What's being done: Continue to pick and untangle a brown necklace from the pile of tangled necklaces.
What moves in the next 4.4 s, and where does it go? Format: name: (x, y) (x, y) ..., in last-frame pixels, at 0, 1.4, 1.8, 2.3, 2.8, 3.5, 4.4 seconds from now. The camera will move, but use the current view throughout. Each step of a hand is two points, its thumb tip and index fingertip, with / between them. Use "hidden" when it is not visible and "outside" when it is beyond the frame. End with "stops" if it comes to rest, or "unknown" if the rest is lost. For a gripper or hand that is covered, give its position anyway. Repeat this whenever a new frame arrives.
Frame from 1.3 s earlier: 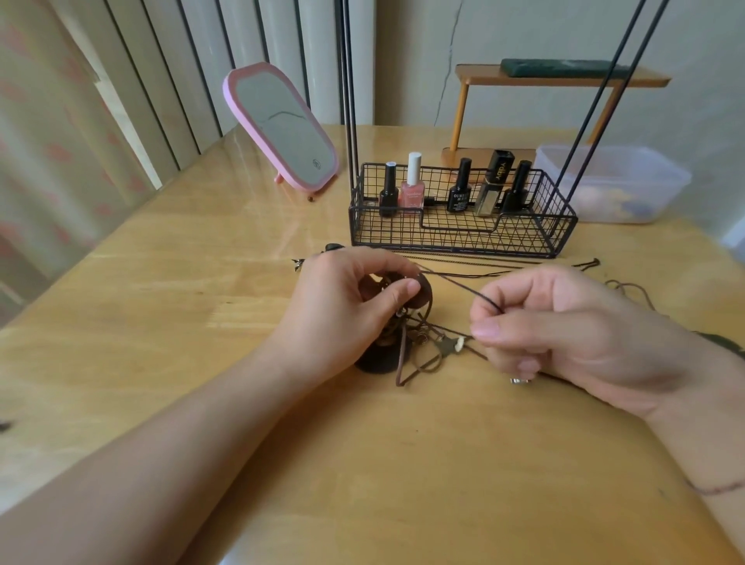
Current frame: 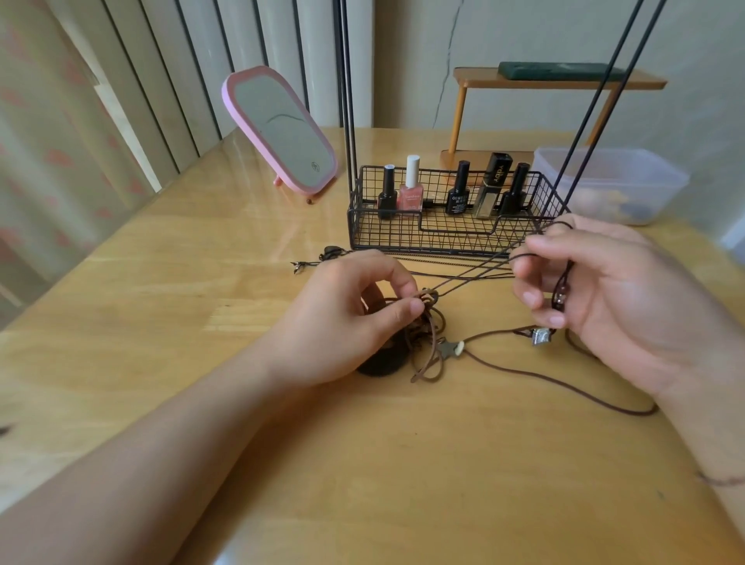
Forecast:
tangled bunch of cord necklaces: (417, 326) (410, 302) (428, 298) (424, 295) (409, 304) (420, 325) (426, 324)
left hand: (423, 301)/(412, 302) (399, 233)/(400, 233) (432, 304)/(420, 232) (417, 275)/(421, 271) (411, 282)/(404, 270) (431, 316)/(405, 299) (422, 305)/(435, 298)
right hand: (529, 244)/(548, 254) (457, 273)/(462, 298) (447, 299)/(450, 289) (451, 288)/(458, 286) (474, 268)/(452, 311) (441, 314)/(426, 300) (492, 250)/(491, 260)

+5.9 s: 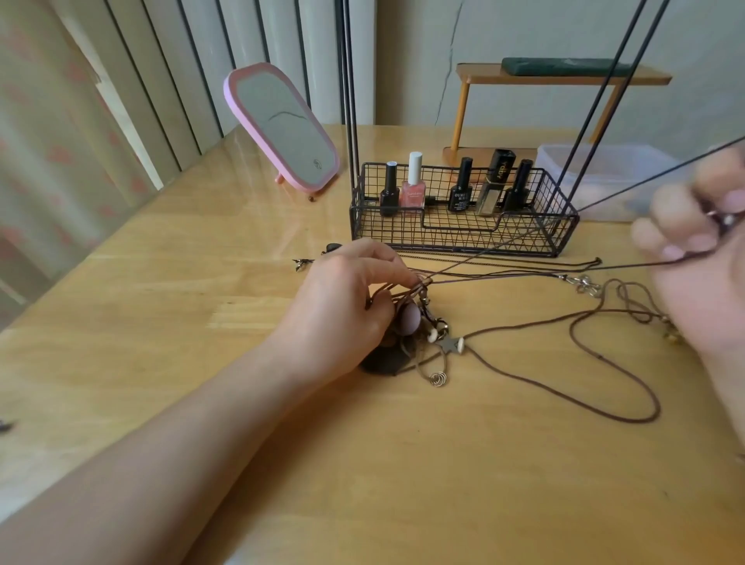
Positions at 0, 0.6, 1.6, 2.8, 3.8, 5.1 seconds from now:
tangled bunch of cord necklaces: (413, 315) (424, 308) (418, 313) (422, 315) (401, 298) (349, 275)
left hand: (379, 292)/(418, 281) (402, 295)/(445, 267) (426, 299)/(431, 290) (425, 279)/(423, 298) (391, 254)/(402, 267) (318, 210)/(340, 221)

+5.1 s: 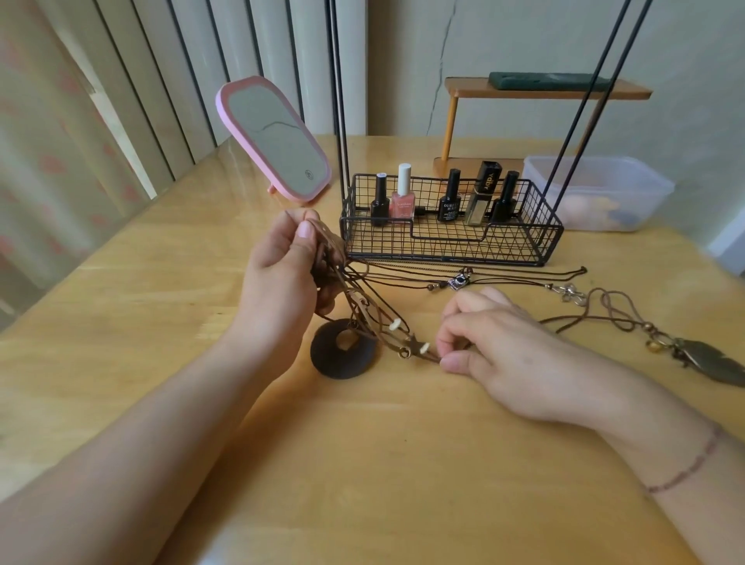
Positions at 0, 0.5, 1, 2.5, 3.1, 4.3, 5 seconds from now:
tangled bunch of cord necklaces: (338, 285) (348, 287) (362, 286) (370, 295) (367, 292) (349, 266) (372, 223)
brown cord necklace with leaf pendant: (701, 358) (697, 350) (555, 330) (679, 355) (681, 356) (691, 357) (691, 357)
left hand: (307, 221)/(328, 233) (315, 228)/(336, 242) (341, 235)/(353, 250) (356, 243)/(371, 245) (354, 236)/(363, 253) (325, 282)/(335, 207) (360, 238)/(339, 116)
right hand: (433, 357)/(446, 363) (452, 310)/(462, 313) (549, 207)/(522, 255) (468, 258)/(455, 281) (553, 210)/(540, 236) (397, 375)/(399, 365) (398, 292)/(398, 320)

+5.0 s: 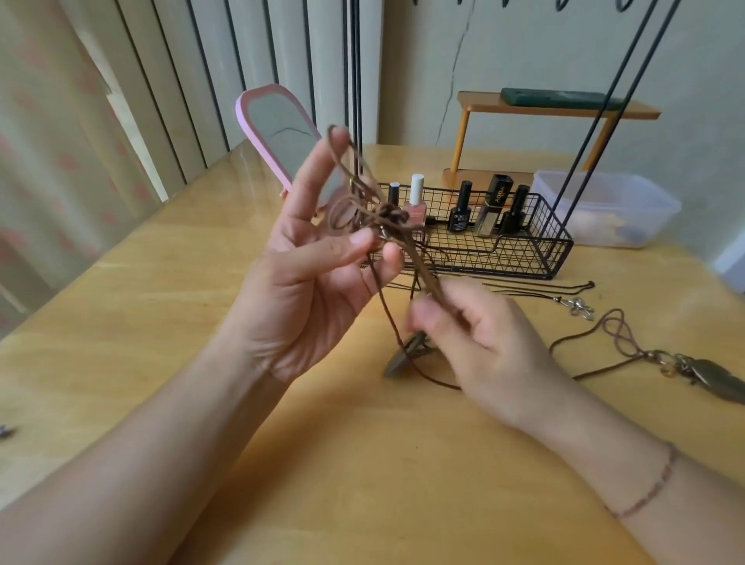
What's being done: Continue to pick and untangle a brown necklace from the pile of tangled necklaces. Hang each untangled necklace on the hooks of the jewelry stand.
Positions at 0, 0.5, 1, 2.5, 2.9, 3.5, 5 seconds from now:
tangled bunch of cord necklaces: (393, 233) (494, 257) hidden hidden hidden hidden (641, 373)
brown cord necklace with leaf pendant: (708, 376) (708, 376) hidden hidden hidden hidden (268, 287)
left hand: (384, 247)/(367, 130) (423, 302)/(427, 237) unknown
right hand: (415, 301)/(412, 328) (579, 205)/(569, 246) unknown

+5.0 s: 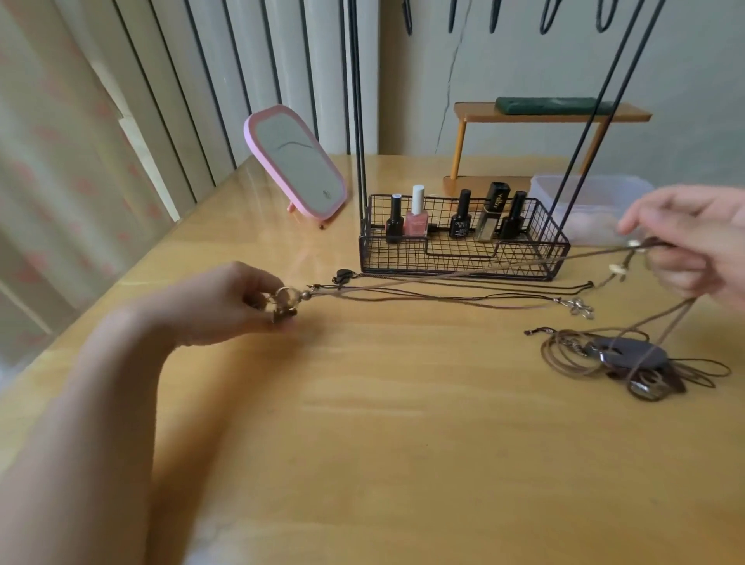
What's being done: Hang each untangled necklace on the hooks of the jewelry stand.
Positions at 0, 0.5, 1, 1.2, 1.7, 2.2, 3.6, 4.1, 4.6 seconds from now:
tangled bunch of cord necklaces: (629, 361) (629, 361) (629, 361) (627, 360) (560, 371) (494, 353) (493, 355) (495, 360) (489, 356)
brown cord necklace with leaf pendant: (285, 301) (267, 310) (262, 321) (268, 321) (303, 332) (278, 321) stops
left hand: (295, 326)/(289, 322) (271, 320)/(261, 315) (489, 330)/(485, 304) (427, 291)/(425, 316) (321, 278)/(315, 281) (457, 323)/(450, 352) (466, 347)/(466, 346) (487, 351)/(478, 325) (468, 334)/(453, 335)
right hand: (650, 209)/(615, 231) (573, 287)/(587, 280) (470, 313)/(465, 294) (524, 283)/(505, 287) (526, 343)/(504, 350) (491, 323)/(472, 331) (488, 342)/(471, 334) (495, 328)/(473, 343) (493, 340)/(479, 326)

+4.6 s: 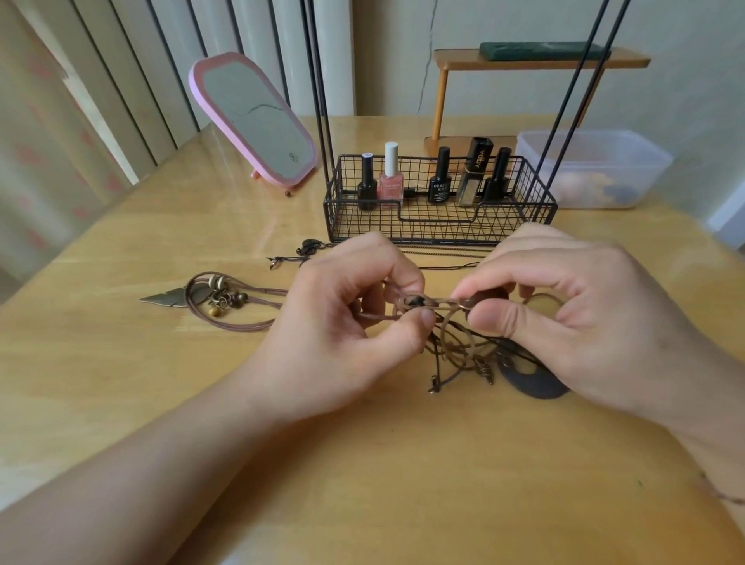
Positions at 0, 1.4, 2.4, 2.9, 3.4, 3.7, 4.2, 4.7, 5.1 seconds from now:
tangled bunch of cord necklaces: (454, 332) (449, 342) (449, 345) (438, 322) (433, 330) (440, 330) (442, 335) (439, 338) (434, 333)
left hand: (434, 307)/(416, 308) (444, 308)/(435, 317) (447, 333)/(446, 321) (416, 290)/(424, 265) (435, 308)/(429, 290) (436, 299)/(426, 278) (440, 314)/(430, 291) (445, 317)/(447, 279) (432, 283)/(435, 303)
right hand: (461, 313)/(446, 297) (455, 318)/(454, 306) (489, 293)/(483, 304) (445, 321)/(451, 293) (469, 283)/(465, 268) (464, 284)/(470, 238) (449, 310)/(455, 272) (459, 292)/(466, 240) (446, 291)/(447, 223)

